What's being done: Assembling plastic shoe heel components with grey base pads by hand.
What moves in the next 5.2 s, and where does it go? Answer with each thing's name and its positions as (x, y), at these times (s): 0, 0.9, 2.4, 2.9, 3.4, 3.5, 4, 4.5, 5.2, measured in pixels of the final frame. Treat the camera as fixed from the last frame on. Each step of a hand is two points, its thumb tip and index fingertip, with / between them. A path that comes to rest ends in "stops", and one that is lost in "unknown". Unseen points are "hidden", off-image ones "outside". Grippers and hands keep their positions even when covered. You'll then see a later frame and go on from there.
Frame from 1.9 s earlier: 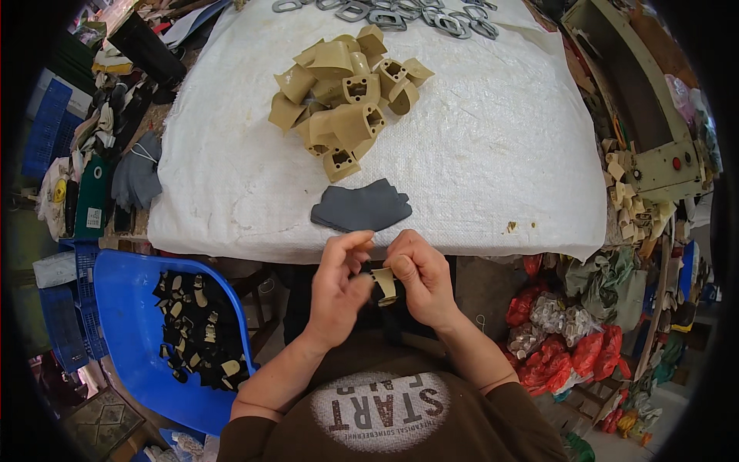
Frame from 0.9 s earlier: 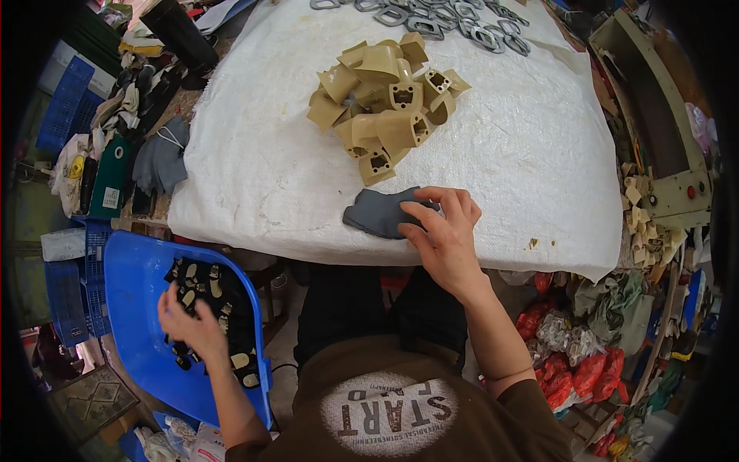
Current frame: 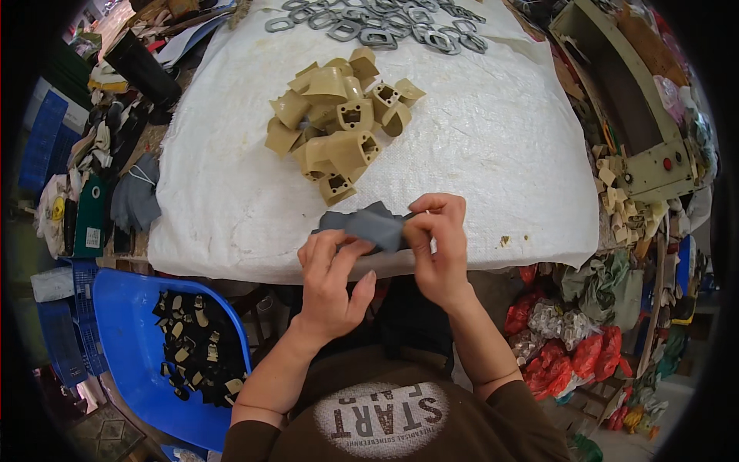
grey fabric pad: (372, 229) (346, 233) (355, 276) (353, 282) (356, 284) (361, 284) (382, 256) (369, 293) (376, 293)
tan plastic shoe heel: (354, 114) (408, 142) (395, 303) (394, 303) (391, 289) (391, 288) (393, 279) (391, 302) (402, 299)
left hand: (361, 268)/(367, 247) (346, 243)/(352, 203) (347, 284)/(377, 249) (353, 291)/(382, 254) (340, 289)/(365, 253) (346, 294)/(366, 259) (375, 300)/(370, 254) (382, 308)/(400, 296) (391, 313)/(383, 304)
right hand: (407, 231)/(411, 228) (413, 147)/(431, 131) (382, 336)/(405, 281) (381, 330)/(404, 282) (381, 315)/(402, 273) (381, 310)/(399, 271) (380, 305)/(395, 269) (379, 339)/(385, 289) (384, 333)/(397, 281)

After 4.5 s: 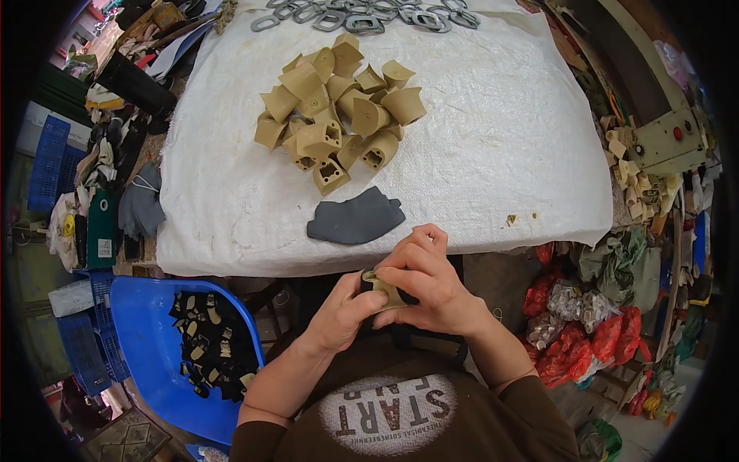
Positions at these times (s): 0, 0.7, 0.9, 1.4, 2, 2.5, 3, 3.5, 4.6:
grey fabric pad: (367, 281) (372, 281) (367, 285) (374, 267) (381, 275) (375, 275) (390, 276) (380, 265) (369, 289)
tan plastic shoe heel: (385, 290) (394, 286) (389, 292) (363, 280) (369, 283) (364, 278) (380, 285) (376, 279) (379, 297)
left hand: (380, 296)/(400, 282) (388, 301)/(378, 292) (391, 313)/(380, 304) (367, 290)/(377, 269) (379, 295)/(370, 273) (357, 284)/(368, 249) (376, 287)/(386, 246) (357, 259)/(399, 268) (369, 296)/(385, 267)
right hand: (378, 328)/(380, 276) (383, 322)/(392, 268) (381, 323)/(387, 269) (391, 365)/(381, 283) (393, 286)/(394, 283) (402, 305)/(394, 272) (392, 296)/(378, 247) (388, 290)/(386, 276) (387, 309)/(356, 272)

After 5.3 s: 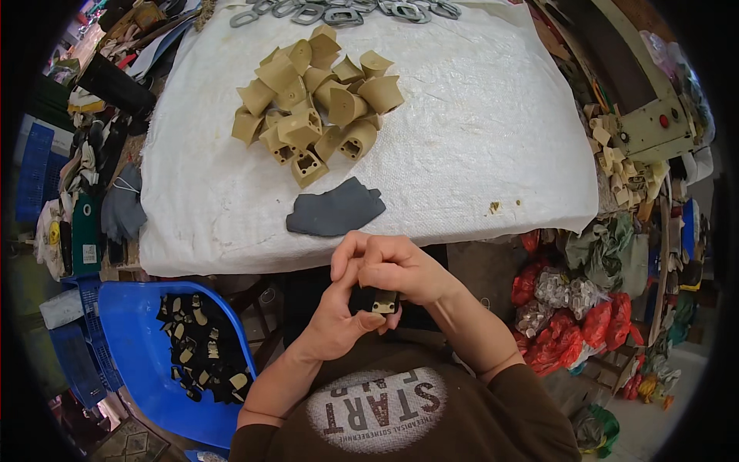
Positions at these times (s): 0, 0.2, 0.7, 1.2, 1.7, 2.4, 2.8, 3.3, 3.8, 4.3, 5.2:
grey fabric pad: (368, 298) (359, 288) (352, 262) (363, 240) (373, 269) (362, 257) (356, 252) (361, 283) (360, 289) (334, 284) hidden
tan plastic shoe heel: (380, 301) (369, 293) (353, 267) (359, 253) (374, 286) (363, 277) (353, 271) (370, 278) (369, 286) (347, 286) hidden
left hand: (380, 324)/(390, 264) (366, 308)/(374, 257) (359, 276)/(325, 232) (353, 263)/(346, 218) (370, 293)/(371, 242) (340, 264)/(362, 241) (332, 262)/(358, 247) (350, 272)/(344, 240) (355, 269)/(346, 262) (358, 307)/(343, 270) (192, 342)/(164, 326)
right hand: (358, 269)/(367, 287) (366, 272)/(349, 276) (362, 279)/(350, 247) (375, 269)/(370, 234) (383, 240)/(369, 241) (381, 262)/(345, 252) (364, 277)/(346, 243) (376, 260)/(378, 262) (367, 263)/(373, 269) (370, 278)/(361, 260) (349, 226)/(345, 205)

